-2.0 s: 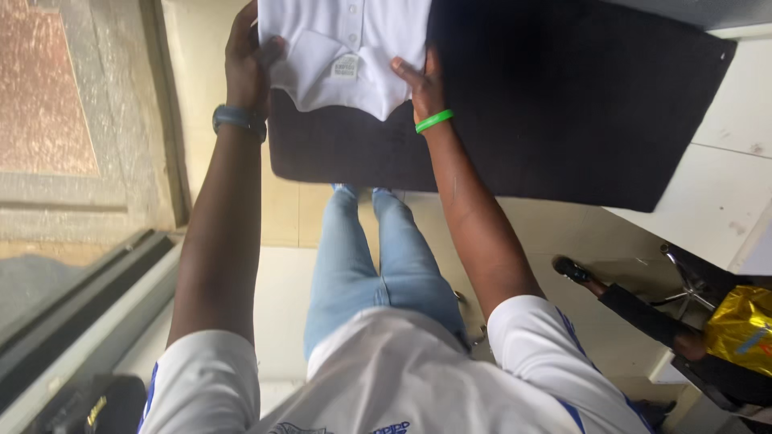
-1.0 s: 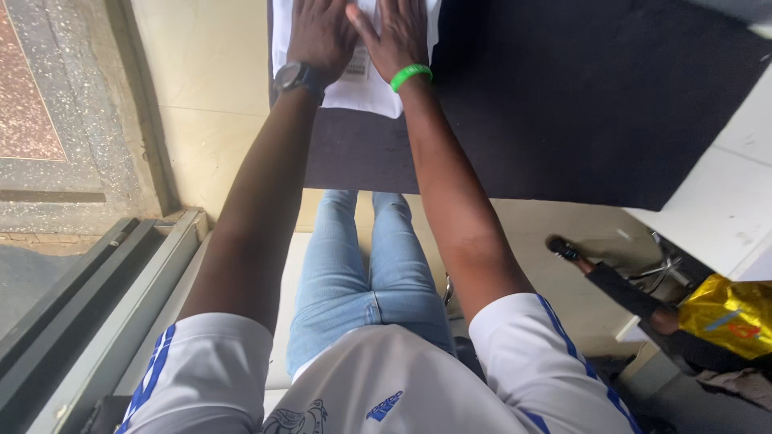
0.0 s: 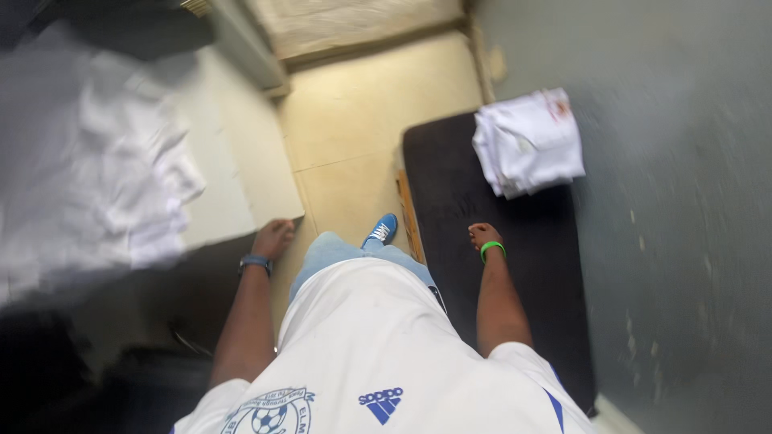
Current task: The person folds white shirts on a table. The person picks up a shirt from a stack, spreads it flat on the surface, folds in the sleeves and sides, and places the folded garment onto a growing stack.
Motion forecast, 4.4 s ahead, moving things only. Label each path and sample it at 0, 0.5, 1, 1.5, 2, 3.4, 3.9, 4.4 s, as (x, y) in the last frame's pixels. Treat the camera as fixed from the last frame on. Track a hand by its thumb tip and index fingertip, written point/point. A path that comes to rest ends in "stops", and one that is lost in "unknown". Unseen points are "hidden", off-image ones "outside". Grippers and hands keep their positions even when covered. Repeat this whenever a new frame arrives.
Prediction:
white polo shirt: (78, 163) (78, 163) (78, 163) (58, 188) (51, 177) (46, 200) outside outside
left hand: (295, 218)/(294, 217) (196, 323)/(197, 316) (74, 375)/(73, 371) outside outside outside outside outside
right hand: (468, 226)/(470, 224) (312, 241)/(316, 231) (175, 228)/(191, 214) (166, 203)/(182, 201) (178, 194)/(185, 194) (147, 246)/(154, 237) (80, 120)/(78, 116) outside

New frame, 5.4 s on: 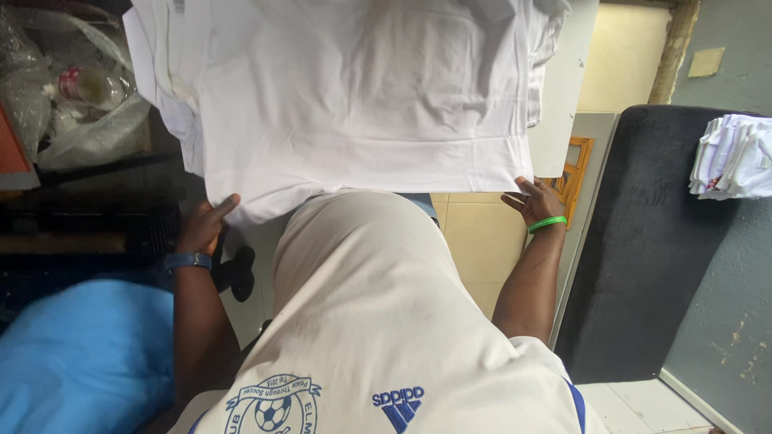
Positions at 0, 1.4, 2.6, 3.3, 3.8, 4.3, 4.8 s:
white polo shirt: (368, 102) (378, 67) (371, 85) (369, 94) (368, 73) (361, 56) (342, 61)
left hand: (225, 204)/(226, 202) (230, 114)/(219, 113) (215, 126)/(206, 133) (226, 157)/(217, 153) (211, 142)/(216, 144) (221, 149)/(224, 145) (214, 148)/(217, 138)
right hand: (519, 179)/(520, 175) (515, 116)/(521, 118) (521, 133)/(529, 138) (524, 144)/(540, 135) (321, 75)/(333, 65) (280, 55)/(299, 48) (278, 23)/outside

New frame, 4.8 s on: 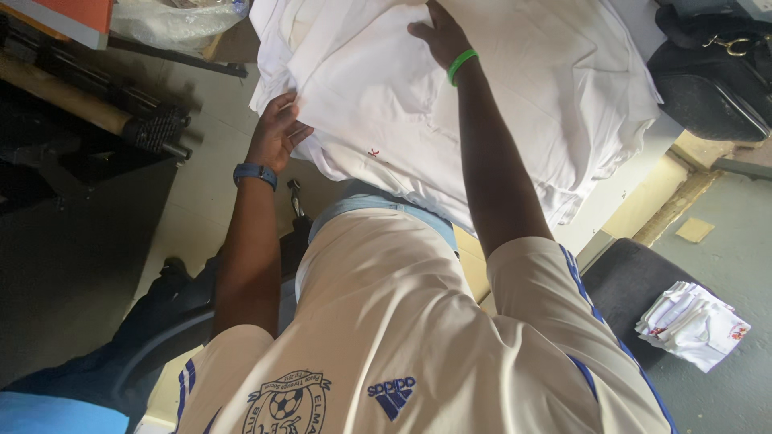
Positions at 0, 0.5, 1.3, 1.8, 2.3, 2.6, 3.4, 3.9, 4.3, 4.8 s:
white polo shirt: (446, 90) (449, 87) (451, 92) (463, 87) (460, 89) (460, 92) (464, 115) (471, 103) (471, 103) (465, 92)
left hand: (295, 106)/(295, 94) (299, 105)/(294, 98) (300, 93)/(295, 103) (350, 57)/(343, 29) (351, 95)/(356, 80) (349, 92)/(341, 73) (331, 112)/(327, 94) (367, 62)/(373, 45) outside outside
right hand: (409, 26)/outside (414, 43)/outside (429, 63)/(442, 53) (404, 93)/(393, 70) (397, 135)/(394, 114) (409, 135)/(403, 125) (415, 170)/(414, 154) (562, 200)/(565, 194) (612, 130)/(613, 116) (617, 102)/(625, 95)

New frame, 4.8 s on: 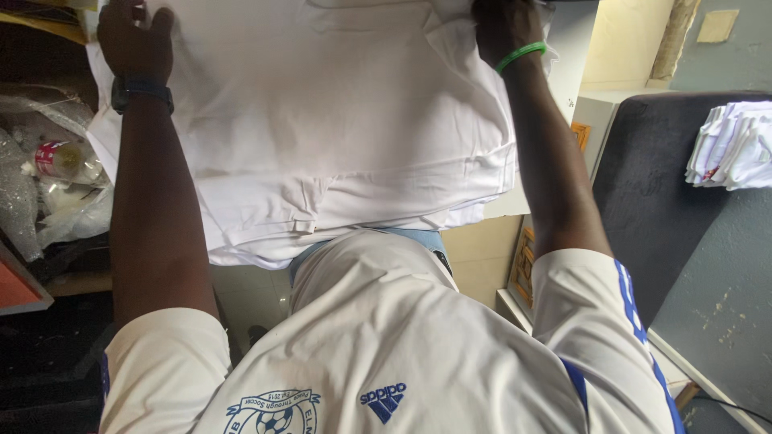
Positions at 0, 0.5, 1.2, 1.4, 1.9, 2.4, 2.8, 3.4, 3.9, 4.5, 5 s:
white polo shirt: (332, 108) (337, 106) (335, 115) (337, 114) (344, 110) (337, 113) (337, 124) (336, 162) (327, 172) (332, 158) (334, 141)
left hand: (165, 11)/(147, 9) (160, 6)/outside (162, 52)/(146, 30) (165, 54)/(143, 29) (162, 46)/(151, 24) (152, 12)/(147, 9) (151, 69)/(128, 70) (191, 218)/(184, 212) (149, 159)/(139, 138) (160, 126)/(151, 107) (139, 103)/(138, 94)

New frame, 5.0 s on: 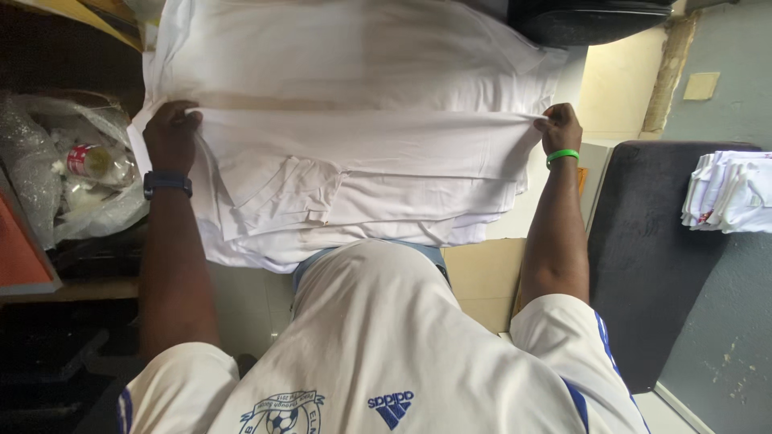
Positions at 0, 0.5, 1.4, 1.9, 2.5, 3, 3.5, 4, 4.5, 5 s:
white polo shirt: (359, 163) (362, 165) (358, 167) (354, 171) (364, 162) (359, 167) (371, 172) (379, 183) (373, 185) (310, 181)
left hand: (195, 116)/(196, 108) (202, 147)/(199, 143) (246, 203)/(236, 203) (224, 144)/(214, 128) (226, 135)/(216, 120) (323, 188)/(324, 176) (373, 240)/(375, 226) (381, 250)/(380, 235) (381, 250)/(379, 237) (368, 265)/(365, 258)
right hand: (535, 124)/(545, 116) (450, 143)/(453, 123) (310, 183)/(311, 162) (312, 141)/(320, 127) (317, 132)/(322, 124) (494, 168)/(499, 165) (498, 180)/(506, 184) (510, 171)/(512, 177) (520, 167)/(524, 159) (366, 174)/(367, 152)

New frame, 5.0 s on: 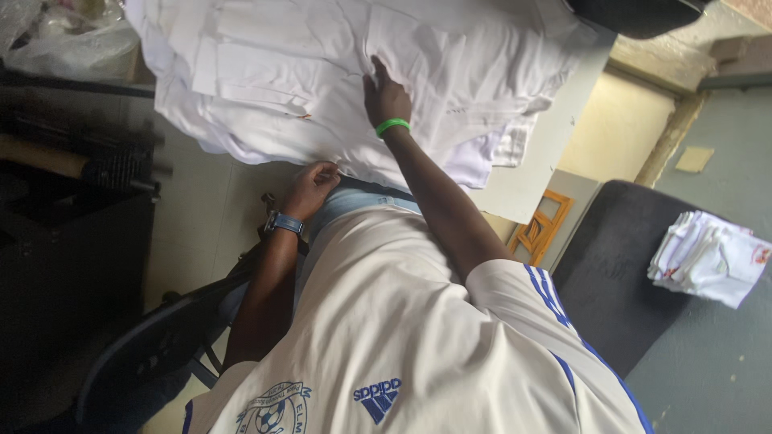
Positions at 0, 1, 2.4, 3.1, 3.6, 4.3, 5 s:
white polo shirt: (308, 60) (283, 42) (329, 58) (324, 58) (229, 12) (229, 13) (355, 13)
left hand: (338, 177)/(338, 171) (347, 118)/(341, 120) (425, 156)/(418, 147) (406, 143)/(413, 117) (240, 87)/(243, 92) (244, 70)/(242, 64) (271, 58)/(297, 50)
right hand: (369, 74)/(376, 54) (393, 8)/(384, 0) (444, 36)/(450, 22) (480, 34)/(486, 20) outside outside (426, 104)/(402, 83)

